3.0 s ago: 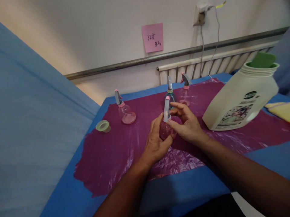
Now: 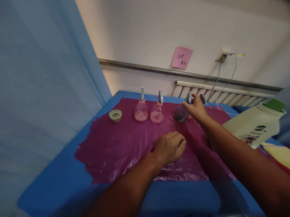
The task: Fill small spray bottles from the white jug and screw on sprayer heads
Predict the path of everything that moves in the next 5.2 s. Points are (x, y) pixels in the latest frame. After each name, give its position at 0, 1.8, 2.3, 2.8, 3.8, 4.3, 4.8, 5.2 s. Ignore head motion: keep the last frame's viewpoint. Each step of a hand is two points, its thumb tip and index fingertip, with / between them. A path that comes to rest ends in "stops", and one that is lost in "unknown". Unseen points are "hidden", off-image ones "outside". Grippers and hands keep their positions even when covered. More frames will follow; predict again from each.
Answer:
teal bottle: (182, 113) (178, 137) (179, 137) (179, 137) (187, 130) (185, 132) (183, 132) (179, 133)
grey and green sprayer head: (189, 98) hidden (188, 124) (194, 121) (143, 159) (118, 157) (122, 147) (122, 147)
left hand: (184, 141)/(184, 144) (185, 141)/(183, 130) (184, 143)/(181, 129) (185, 142)/(181, 127) (195, 138)/(192, 124) (185, 143)/(182, 131) (185, 128)/(179, 119) (182, 142)/(176, 123)

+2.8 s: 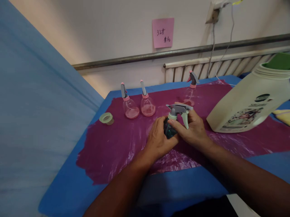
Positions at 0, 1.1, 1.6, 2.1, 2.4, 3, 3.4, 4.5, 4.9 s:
teal bottle: (170, 128) (178, 120) (175, 122) (174, 122) (171, 124) (169, 123) (170, 123) (168, 120) (168, 121)
grey and green sprayer head: (179, 110) (121, 165) (114, 160) (113, 151) stops
white jug with green spout: (251, 101) (251, 101) (251, 101) (251, 101) (251, 101) (239, 103) (239, 103) (232, 104) (222, 108)
left hand: (177, 133)/(170, 118) (187, 126)/(182, 111) (176, 134)/(173, 121) (175, 118)/(168, 109) (175, 133)/(166, 114) (172, 130)/(164, 113) (171, 131)/(163, 112) (171, 126)/(163, 111) (170, 128)/(162, 111)
right hand: (170, 121)/(175, 105) (131, 159)/(115, 158) (118, 151)/(114, 154) (128, 146)/(108, 146) (189, 139)/(180, 128) (257, 101)/(259, 95) (256, 102)/(252, 100) (262, 96)/(259, 98) (244, 97)/(242, 98)

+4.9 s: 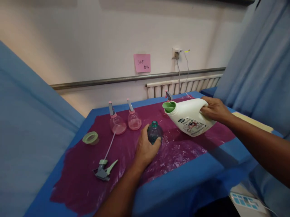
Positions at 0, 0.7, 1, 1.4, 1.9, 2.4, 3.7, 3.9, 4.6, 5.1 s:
white jug with green spout: (191, 117) (197, 118) (199, 117) (200, 115) (200, 115) (200, 113) (200, 111) stops
left hand: (157, 138)/(149, 125) (159, 140)/(152, 126) (160, 141)/(153, 125) (160, 141)/(154, 126) stops
right hand: (201, 109)/(200, 109) (199, 106)/(202, 105) (200, 105)/(202, 104) (201, 103)/(202, 102) (201, 102)/(202, 101) (200, 100)/(202, 99) (200, 98)/(199, 97) (200, 98)/(200, 97) stops

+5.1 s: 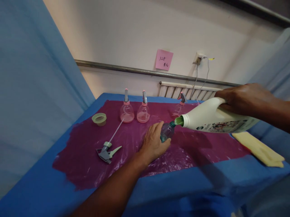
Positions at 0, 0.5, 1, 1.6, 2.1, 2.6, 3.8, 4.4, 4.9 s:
white jug with green spout: (217, 117) (217, 116) (218, 116) (218, 116) (217, 116) (217, 116) (207, 120) (211, 119) (211, 121)
right hand: (220, 103)/(220, 104) (220, 103)/(220, 103) (220, 103)/(220, 103) (220, 103)/(220, 102) (220, 103)/(221, 102) (220, 104)/(220, 102) (218, 111)/(214, 111) (217, 121)/(217, 121) unknown

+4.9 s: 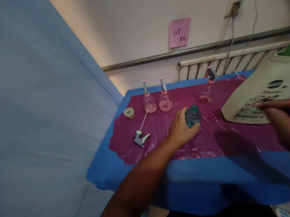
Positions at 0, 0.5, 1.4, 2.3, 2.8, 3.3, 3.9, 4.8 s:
grey and green sprayer head: (140, 140) (139, 143) (179, 82) (198, 98) (196, 102) (191, 105) (194, 105) (191, 101)
left hand: (198, 125)/(187, 108) (200, 129)/(188, 110) (194, 126)/(186, 109) (192, 125)/(184, 108) (193, 124)/(187, 107) (194, 124)/(190, 109) (194, 125)/(184, 102) (194, 124)/(189, 102)

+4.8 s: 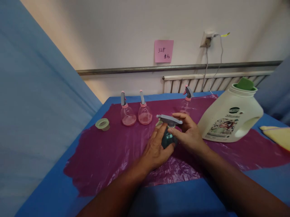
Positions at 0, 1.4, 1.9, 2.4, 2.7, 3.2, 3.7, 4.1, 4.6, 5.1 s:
teal bottle: (169, 138) (170, 138) (170, 138) (169, 138) (169, 139) (170, 139) (170, 139) (170, 138) (169, 135) (162, 114)
grey and green sprayer head: (169, 121) (169, 119) (170, 119) (169, 120) (169, 119) (170, 119) (170, 118) (170, 118) (172, 114) (165, 96)
left hand: (172, 144)/(167, 121) (171, 143)/(167, 122) (171, 144)/(167, 122) (171, 144)/(167, 123) (171, 144)/(166, 122) (171, 144)/(167, 122) (172, 144)/(167, 121) (171, 144)/(167, 121) (173, 144)/(160, 120) (169, 143)/(166, 125)
right hand: (168, 130)/(173, 117) (168, 129)/(170, 117) (168, 129)/(170, 117) (172, 129)/(170, 115) (168, 129)/(170, 125) (172, 128)/(171, 115) (171, 129)/(172, 113) (169, 130)/(171, 118) (169, 124)/(171, 118) (161, 102)/(165, 99)

